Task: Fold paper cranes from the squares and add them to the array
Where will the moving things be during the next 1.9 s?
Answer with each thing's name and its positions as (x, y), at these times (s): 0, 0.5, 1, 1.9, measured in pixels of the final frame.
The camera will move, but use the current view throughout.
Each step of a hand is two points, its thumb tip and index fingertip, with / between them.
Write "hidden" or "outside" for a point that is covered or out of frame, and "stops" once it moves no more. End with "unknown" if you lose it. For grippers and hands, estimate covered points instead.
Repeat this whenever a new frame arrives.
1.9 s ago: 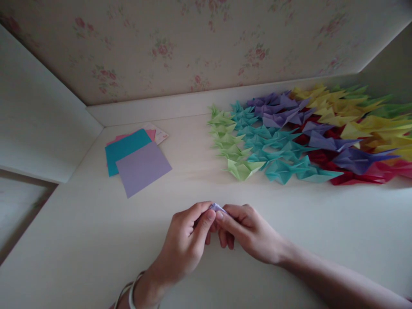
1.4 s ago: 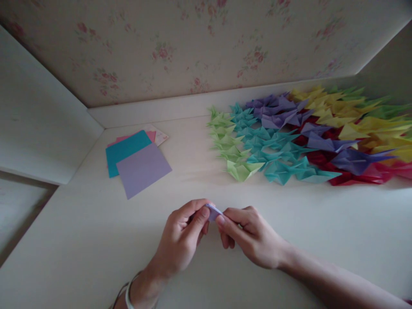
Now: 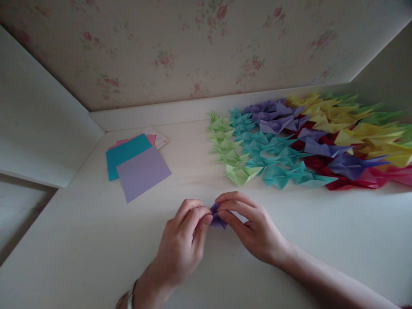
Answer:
left hand: (206, 216)/(212, 216) (206, 216)/(214, 219) (207, 212)/(215, 210) (198, 205)/(203, 208)
right hand: (222, 211)/(216, 216) (221, 213)/(215, 217) (230, 199)/(221, 198) (222, 211)/(220, 206)

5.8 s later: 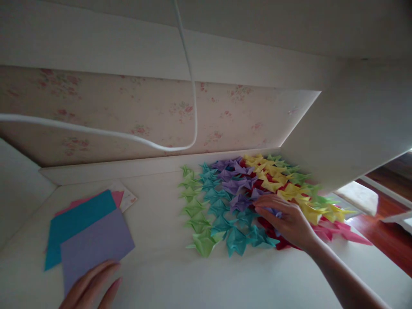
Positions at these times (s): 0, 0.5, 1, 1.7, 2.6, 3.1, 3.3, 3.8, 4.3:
lavender paper square: (97, 249) (104, 255) (100, 258) (107, 254) (108, 260) (110, 268) (117, 297) (144, 305) (171, 280)

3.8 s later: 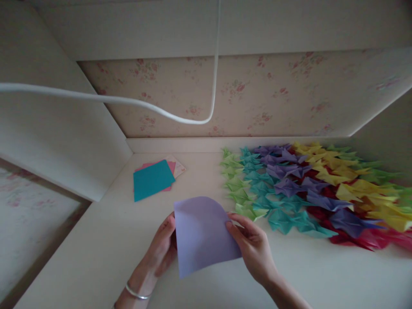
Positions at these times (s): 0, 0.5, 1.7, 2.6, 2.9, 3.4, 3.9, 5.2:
lavender paper square: (204, 234) (222, 235) (225, 262) (232, 251) (235, 249) (231, 241) (227, 245) (232, 248)
left hand: (176, 217)/(190, 212) (192, 224)/(192, 207) (211, 268)/(206, 240) (210, 238)/(213, 230) (225, 239)/(226, 220) (214, 233)/(215, 215) (209, 230)/(211, 215) (215, 237)/(218, 220)
right hand: (228, 224)/(225, 220) (242, 219)/(240, 215) (238, 258)/(231, 240) (240, 233)/(244, 216) (239, 229)/(244, 213) (245, 227)/(241, 211) (236, 228)/(226, 217) (240, 223)/(235, 236)

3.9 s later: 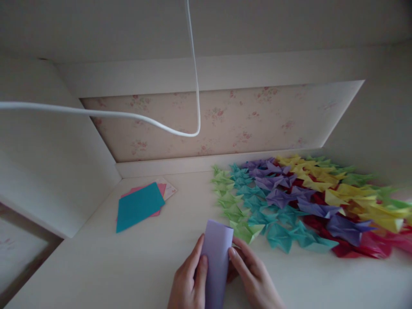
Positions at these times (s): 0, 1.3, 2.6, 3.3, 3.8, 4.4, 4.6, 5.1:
lavender paper square: (217, 262) (223, 267) (219, 265) (216, 269) (210, 263) (223, 273) (223, 276) (225, 278)
second lavender paper square: (217, 262) (223, 267) (219, 265) (216, 269) (210, 263) (223, 273) (223, 276) (225, 278)
left hand: (202, 256)/(204, 237) (208, 263)/(212, 243) (201, 263)/(206, 240) (197, 259)/(197, 238) (192, 257)/(191, 235) (209, 265)/(208, 241) (208, 267)/(208, 243) (210, 269)/(211, 245)
right hand: (230, 247)/(220, 238) (234, 241)/(232, 261) (227, 251)/(226, 274) (218, 271)/(221, 302) (212, 300)/outside (231, 251)/(233, 276) (240, 240)/(239, 262) (239, 241)/(242, 265)

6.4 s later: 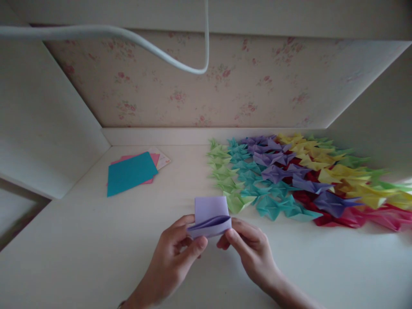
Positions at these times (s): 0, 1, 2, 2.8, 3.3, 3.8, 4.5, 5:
lavender paper square: (210, 218) (212, 219) (218, 241) (220, 228) (218, 228) (214, 239) (213, 232) (193, 228)
second lavender paper square: (210, 218) (212, 219) (205, 245) (191, 237) (184, 234) (147, 178) stops
left hand: (206, 238)/(209, 244) (206, 237)/(209, 234) (212, 240)/(211, 218) (185, 215)/(180, 206) (173, 201)/(173, 202) (129, 166)/(127, 168) (198, 221)/(191, 206) (168, 218)/(172, 206)
right hand: (225, 230)/(220, 247) (235, 225)/(218, 229) (218, 265)/(211, 209) (223, 217)/(223, 226) (228, 212)/(222, 207) (228, 215)/(222, 210) (234, 211)/(233, 199) (229, 235)/(214, 223)

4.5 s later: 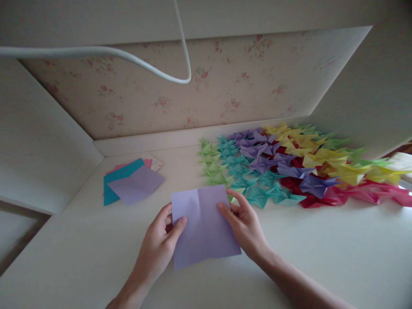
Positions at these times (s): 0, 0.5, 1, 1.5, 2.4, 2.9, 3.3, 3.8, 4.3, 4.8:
lavender paper square: (203, 225) (184, 223) (196, 223) (194, 204) (199, 241) (201, 243) (202, 241) (199, 224) (196, 278) (195, 241)
left hand: (188, 216)/(183, 204) (159, 217)/(164, 206) (172, 227)/(175, 219) (170, 222)/(173, 225) (198, 232)/(202, 214) (197, 231)/(201, 213) (196, 230)/(201, 229) (182, 217)/(185, 208) (175, 220)/(189, 236) (189, 229)/(186, 219)
right hand: (219, 203)/(222, 193) (219, 226)/(203, 217) (226, 215)/(214, 212) (223, 210)/(221, 220) (210, 218)/(217, 223) (213, 212)/(217, 219) (221, 208)/(216, 202) (209, 221)/(202, 218) (212, 246)/(207, 253) (220, 207)/(213, 196)

